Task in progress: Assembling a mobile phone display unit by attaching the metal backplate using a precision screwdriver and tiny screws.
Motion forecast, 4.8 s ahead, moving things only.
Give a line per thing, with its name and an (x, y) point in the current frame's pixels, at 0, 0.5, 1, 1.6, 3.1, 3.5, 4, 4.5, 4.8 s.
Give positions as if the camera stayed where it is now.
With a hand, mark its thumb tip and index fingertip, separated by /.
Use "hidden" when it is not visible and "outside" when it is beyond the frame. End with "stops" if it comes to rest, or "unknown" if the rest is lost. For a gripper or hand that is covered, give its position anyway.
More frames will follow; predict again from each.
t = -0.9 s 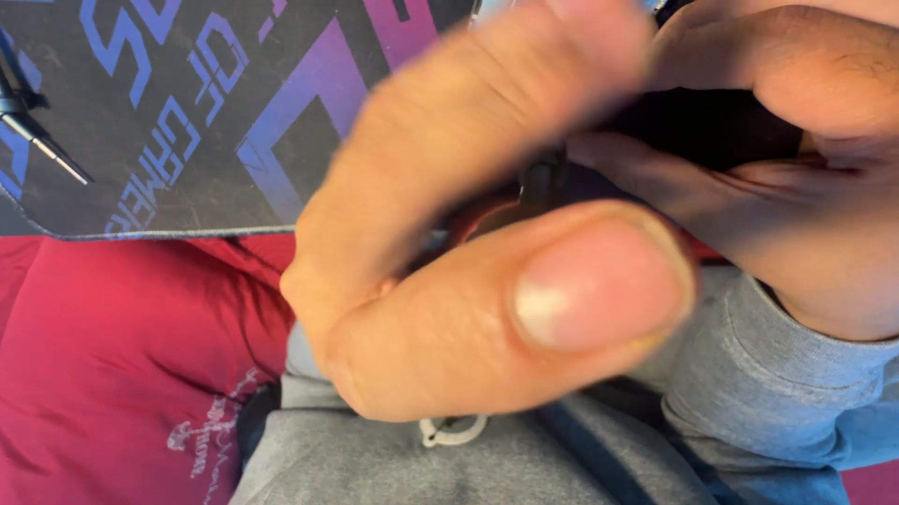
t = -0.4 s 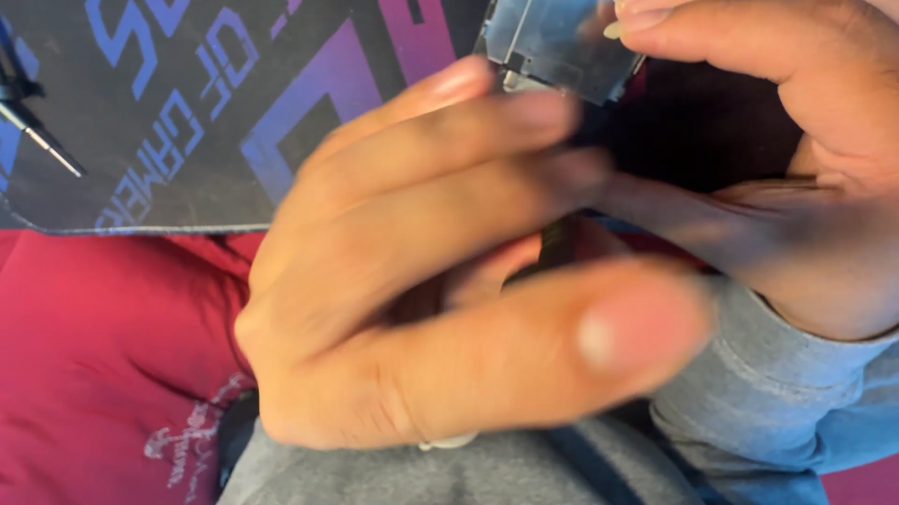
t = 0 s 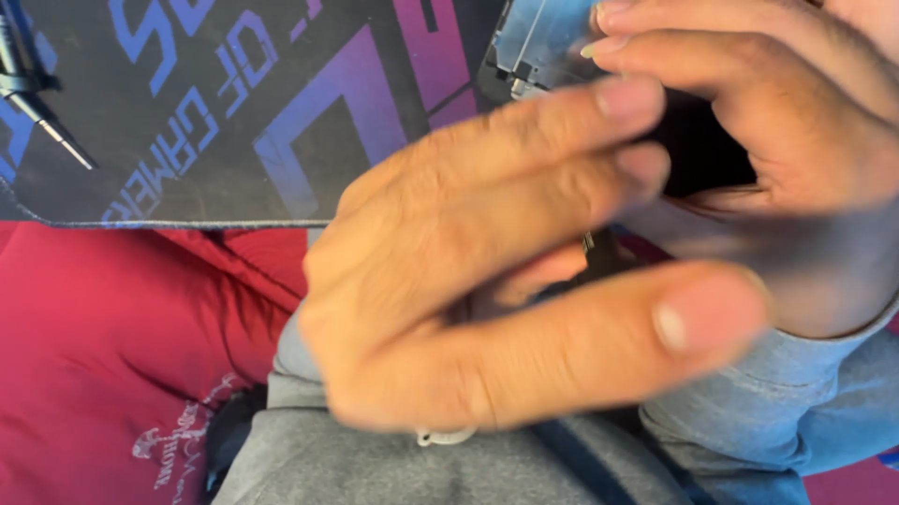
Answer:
phone display with metal backplate: hidden (635, 62) (595, 167) (632, 189) (577, 172) (564, 171) stops
black precision screwdriver: (596, 258) (254, 163) (543, 196) (211, 128) (262, 216) (405, 326) (471, 308) (477, 296) (496, 287)
left hand: (513, 299)/(672, 268) (262, 115)/(293, 55) (486, 164)/(503, 146) (179, 82)/(222, 79) (328, 193)/(318, 162) (453, 409)/(396, 302) (486, 376)/(448, 339) (486, 358)/(460, 331) (496, 341)/(478, 313)

